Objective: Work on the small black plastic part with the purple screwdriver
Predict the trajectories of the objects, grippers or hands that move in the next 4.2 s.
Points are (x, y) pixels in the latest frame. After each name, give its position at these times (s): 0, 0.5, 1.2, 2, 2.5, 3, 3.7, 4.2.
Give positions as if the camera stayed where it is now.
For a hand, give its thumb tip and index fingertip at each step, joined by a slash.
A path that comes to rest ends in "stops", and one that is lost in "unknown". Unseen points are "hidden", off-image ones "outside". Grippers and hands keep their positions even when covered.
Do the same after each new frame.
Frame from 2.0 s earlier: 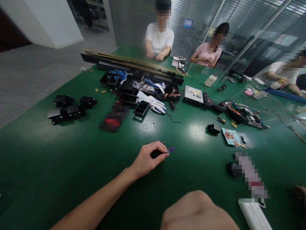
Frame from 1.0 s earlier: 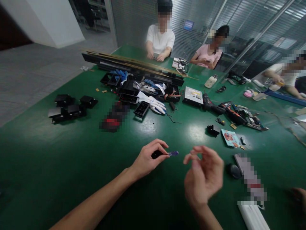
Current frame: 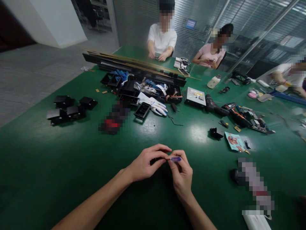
left hand: (165, 160)/(173, 160) (168, 162)/(166, 161) (167, 162)/(166, 161) (167, 162)/(169, 159) (168, 162)/(168, 161) (167, 162)/(167, 162) (168, 163)/(170, 161) (167, 162)/(167, 161)

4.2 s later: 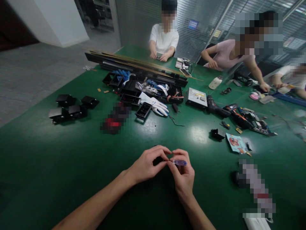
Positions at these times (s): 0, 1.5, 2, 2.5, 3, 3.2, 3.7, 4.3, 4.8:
left hand: (168, 163)/(168, 162) (169, 162)/(170, 161) (168, 161)/(168, 161) (167, 162)/(172, 160) (168, 164)/(173, 159) (168, 162)/(171, 160) (168, 164)/(175, 159) (169, 163)/(169, 162) (167, 162)/(168, 163)

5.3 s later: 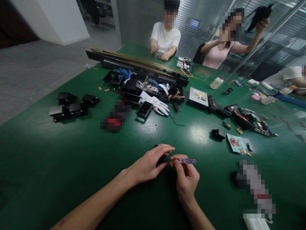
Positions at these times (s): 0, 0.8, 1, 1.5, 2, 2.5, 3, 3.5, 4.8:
purple screwdriver: (185, 161) (183, 160) (183, 160) (184, 159) (182, 163) (182, 159) (180, 160) (169, 160) (176, 158)
right hand: (176, 161)/(174, 158) (175, 160)/(173, 157) (175, 160)/(172, 157) (175, 159)/(173, 156) (171, 159)/(171, 161) (173, 158)/(168, 158) (170, 158)/(170, 160) (166, 161)/(163, 160) (170, 159)/(167, 158)

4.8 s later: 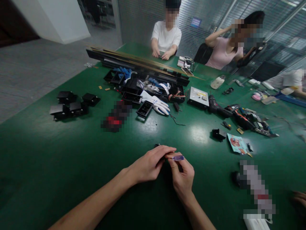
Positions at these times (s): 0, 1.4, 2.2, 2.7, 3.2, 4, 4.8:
left hand: (162, 162)/(177, 150) (173, 163)/(171, 161) (171, 164)/(176, 159) (172, 160)/(169, 161) (171, 161)/(175, 158) (170, 161)/(173, 158) (170, 161)/(176, 157)
right hand: (170, 158)/(167, 157) (168, 158)/(170, 165) (169, 158)/(168, 162) (169, 160)/(163, 160) (169, 159)/(168, 159) stops

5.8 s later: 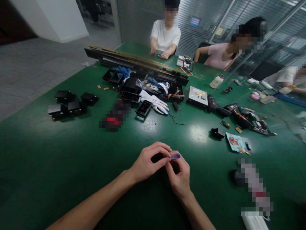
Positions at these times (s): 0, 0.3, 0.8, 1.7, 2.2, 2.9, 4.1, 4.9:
left hand: (169, 159)/(171, 157) (170, 162)/(175, 157) (171, 163)/(170, 160) (172, 164)/(176, 156) (171, 159)/(176, 156) stops

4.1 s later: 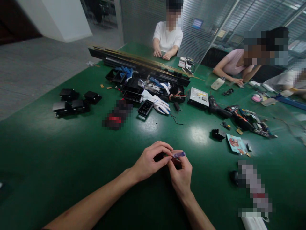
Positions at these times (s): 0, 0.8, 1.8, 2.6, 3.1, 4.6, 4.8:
purple screwdriver: (177, 155) (176, 156) (174, 153) (186, 156) (184, 155) (176, 155) (176, 157)
small black plastic part: (160, 157) (160, 156) (160, 153) (162, 151) stops
left hand: (170, 158)/(172, 156) (170, 158)/(171, 157) (166, 149)/(170, 150) (165, 159)/(171, 136) stops
right hand: (168, 156)/(168, 157) (168, 157)/(167, 157) (173, 155)/(170, 151) (186, 158)/(187, 152) (185, 157)/(186, 150) (176, 156)/(180, 149) (176, 157)/(177, 153)

